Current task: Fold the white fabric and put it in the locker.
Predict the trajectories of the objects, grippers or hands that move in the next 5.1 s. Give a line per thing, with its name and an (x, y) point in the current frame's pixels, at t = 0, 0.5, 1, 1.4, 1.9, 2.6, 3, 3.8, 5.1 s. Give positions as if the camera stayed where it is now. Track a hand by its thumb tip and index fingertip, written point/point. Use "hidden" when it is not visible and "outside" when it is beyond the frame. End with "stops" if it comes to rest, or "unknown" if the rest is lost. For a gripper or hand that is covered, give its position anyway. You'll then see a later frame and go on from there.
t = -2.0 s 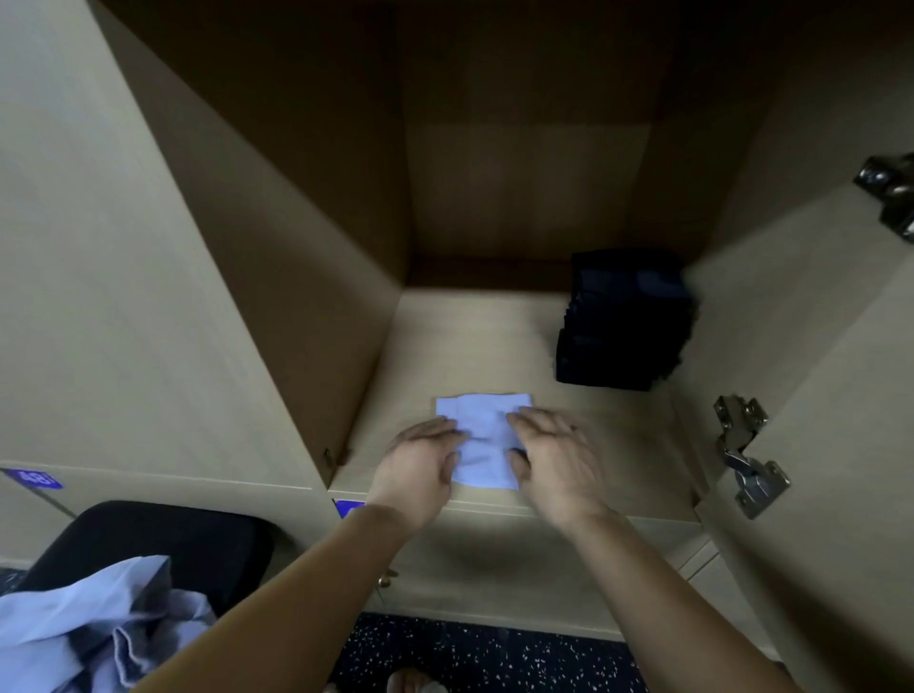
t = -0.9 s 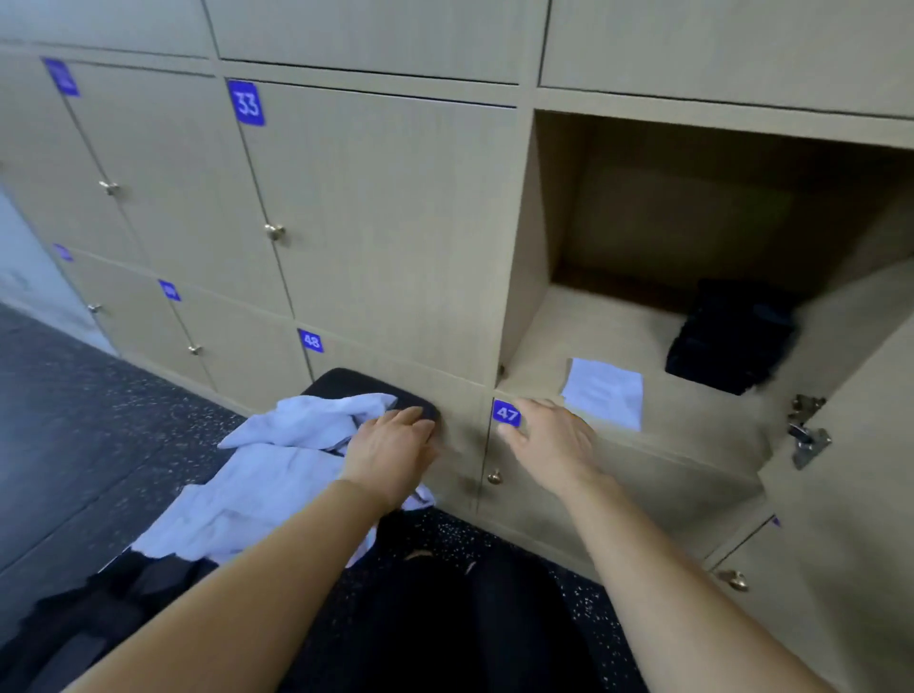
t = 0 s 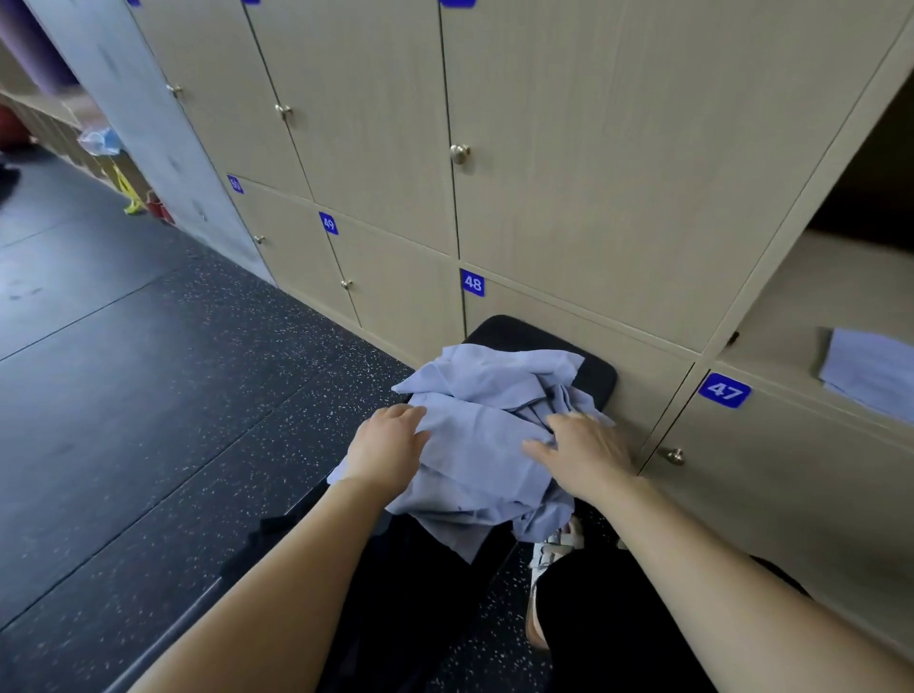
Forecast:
white fabric piece: (478, 446) (500, 447) (541, 428) (652, 415) (781, 385) (793, 392) (783, 401) (815, 389) (902, 359)
left hand: (424, 427)/(420, 406) (462, 421)/(470, 393) (440, 399)/(422, 407) (573, 369)/(549, 383) (735, 355)/(717, 375) (744, 330)/(757, 348) (727, 342)/(737, 359) (790, 367)/(785, 378) (871, 342)/(877, 332)
right hand: (525, 435)/(553, 439) (534, 431)/(539, 430) (615, 394)/(629, 395) (708, 372)/(731, 383) (773, 362)/(768, 365) (781, 363)/(768, 339) (847, 360)/(884, 293) (846, 410)/(841, 385) outside

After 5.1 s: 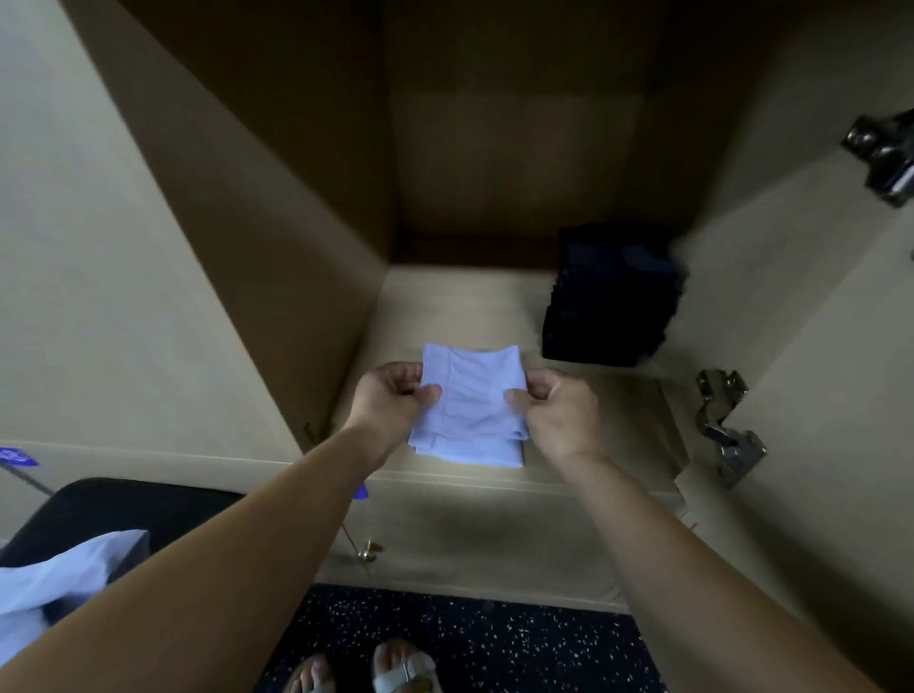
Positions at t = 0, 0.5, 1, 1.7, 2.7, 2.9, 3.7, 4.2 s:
white fabric piece: (471, 393) (471, 416) (476, 419) (480, 396) stops
white fabric piece: (69, 574) (69, 574) (69, 574) (69, 574) (69, 574) (98, 587) (24, 640) (12, 587)
left hand: (433, 393)/(437, 379) (438, 412)/(433, 391) (459, 422)/(458, 378) (366, 490)/(362, 431) outside outside outside outside
right hand: (511, 395)/(510, 387) (504, 417)/(513, 394) (500, 427)/(499, 383) (437, 455)/(444, 422) outside/(10, 666) outside outside outside

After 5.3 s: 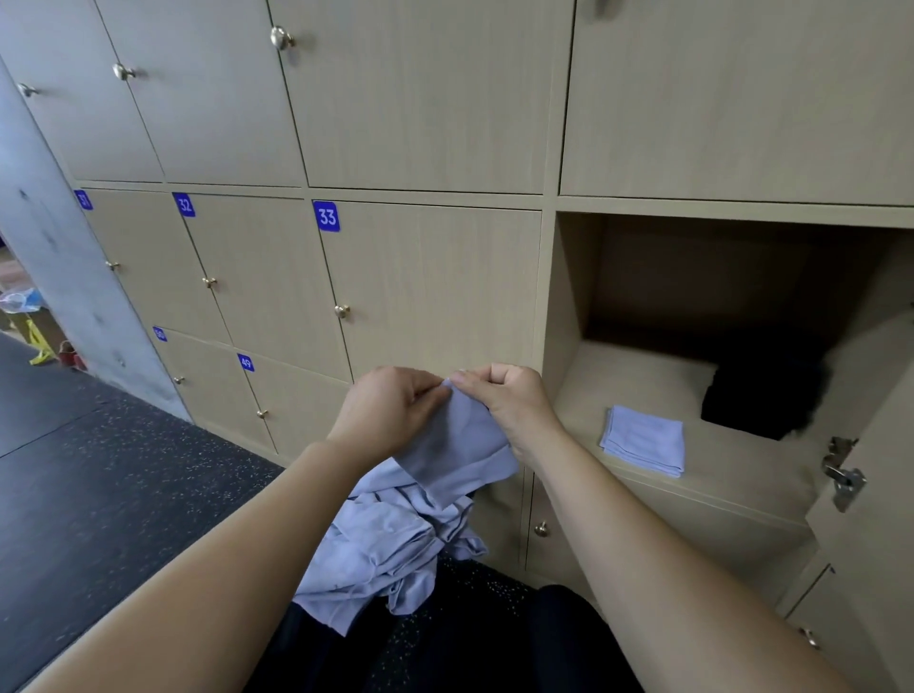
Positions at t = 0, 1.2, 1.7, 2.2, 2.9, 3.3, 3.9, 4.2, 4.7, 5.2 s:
white fabric piece: (457, 446) (542, 420) (628, 438) (658, 413) (648, 436) stops
left hand: (444, 383)/(430, 412) (515, 377)/(504, 406) (614, 411)/(601, 428) (628, 411)/(635, 405) (621, 431)/(619, 417) (650, 426)/(643, 409) (629, 431)/(623, 403) (572, 433)/(570, 402) (412, 484)/(409, 446) (329, 506)/(326, 491)
right hand: (449, 378)/(460, 384) (577, 387)/(596, 392) (649, 444)/(660, 456) (684, 418)/(698, 436) (671, 436)/(676, 443) (655, 434)/(661, 419) (664, 429)/(662, 433) (658, 425)/(665, 437) (494, 457)/(502, 446) (422, 469)/(428, 461)

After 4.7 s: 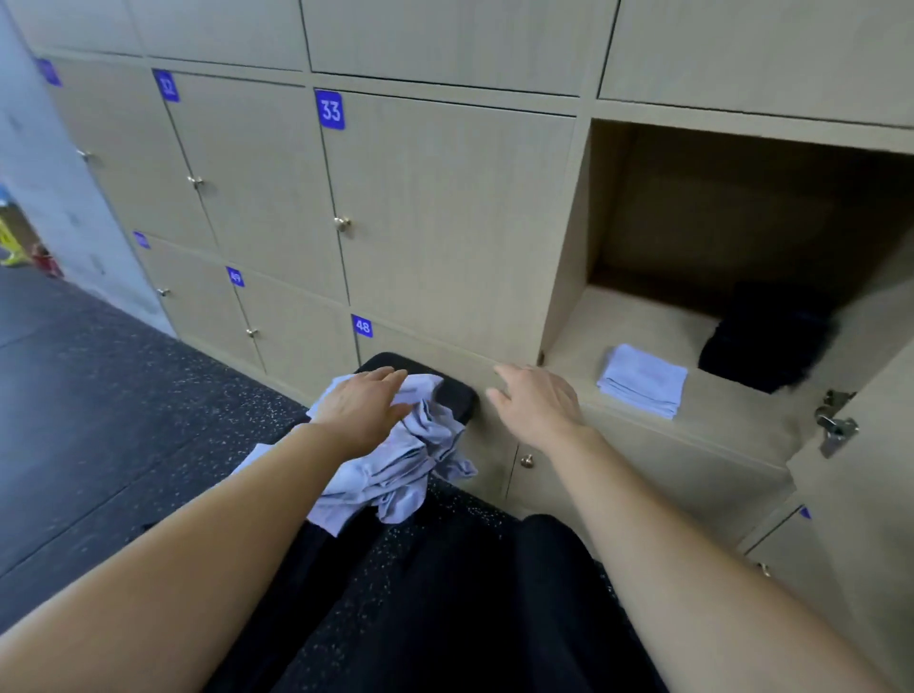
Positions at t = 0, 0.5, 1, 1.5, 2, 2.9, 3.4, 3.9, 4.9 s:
white fabric piece: (411, 387) (411, 387) (373, 393) (367, 392) (384, 343) (411, 324) (420, 326) (436, 345) (515, 341)
left hand: (407, 399)/(405, 364) (319, 418)/(316, 404) (343, 397)/(340, 396) (349, 399)/(346, 389) (353, 367)/(349, 370) (367, 285)/(367, 308) (373, 272)/(357, 302) (449, 303)/(394, 310) (489, 311)/(465, 339)
right hand: (494, 378)/(501, 370) (417, 388)/(422, 382) (400, 364)/(409, 373) (382, 368)/(382, 377) (396, 313)/(397, 324) (443, 283)/(463, 304) (460, 277)/(474, 298) (434, 277)/(447, 284) (525, 353)/(528, 351)

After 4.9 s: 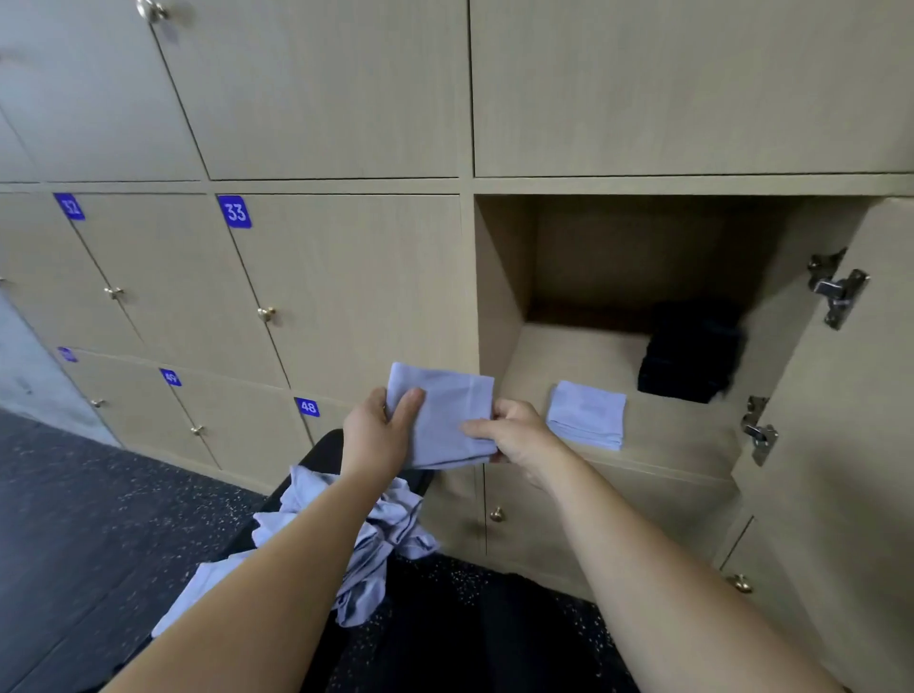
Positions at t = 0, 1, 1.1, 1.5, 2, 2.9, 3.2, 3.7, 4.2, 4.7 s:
white fabric piece: (443, 416) (580, 433) (587, 420) (594, 393) (590, 413) (590, 417) (594, 408) stops
left hand: (414, 389)/(395, 422) (552, 424)/(550, 432) (557, 408)/(558, 414) (569, 377)/(569, 377) (565, 399)/(562, 395) (589, 407)/(575, 386) (578, 407)/(569, 382) (488, 426)/(482, 390) (299, 528)/(291, 499) (255, 557)/(251, 543)
right hand: (456, 424)/(462, 419) (615, 425)/(623, 437) (619, 413)/(628, 425) (620, 386)/(632, 396) (615, 406)/(623, 417) (597, 408)/(605, 390) (593, 408)/(596, 394) (537, 422)/(538, 405) (395, 500)/(401, 483) (349, 511)/(356, 518)

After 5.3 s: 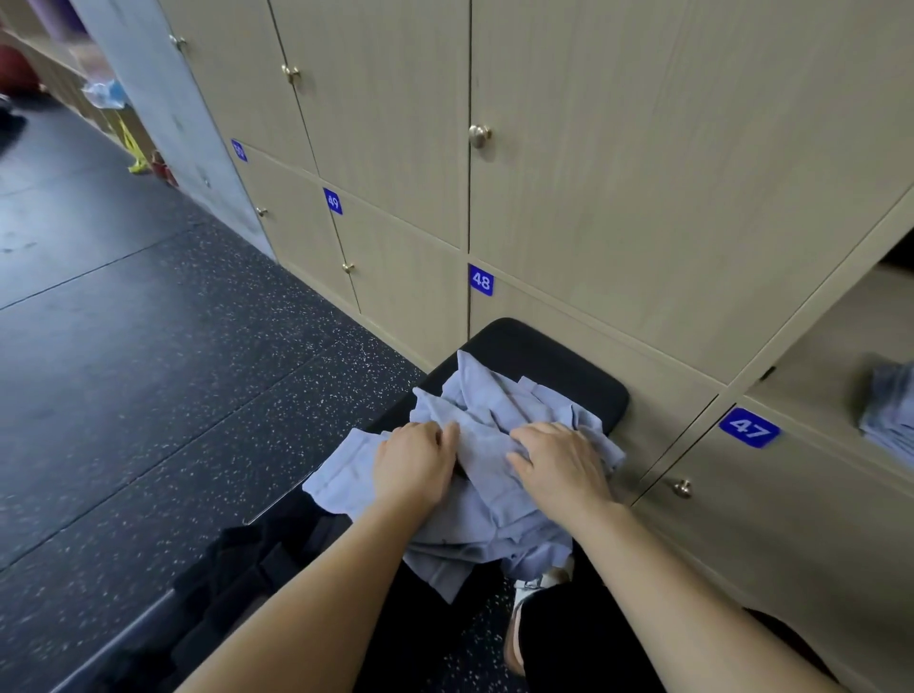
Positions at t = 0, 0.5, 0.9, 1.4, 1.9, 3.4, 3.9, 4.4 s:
white fabric piece: (486, 436) (509, 413) (561, 419) (610, 415) (630, 402) (741, 392) (845, 443) (871, 429)
left hand: (449, 422)/(434, 462) (497, 377)/(481, 395) (564, 349)/(543, 365) (610, 352)/(574, 361) (595, 340)/(618, 290) (810, 338)/(740, 363) outside/(883, 394) outside/(878, 406)
right hand: (509, 439)/(516, 442) (575, 415)/(562, 431) (627, 374)/(612, 389) (720, 368)/(735, 337) (773, 359)/(805, 302) (869, 434)/(886, 448) outside outside

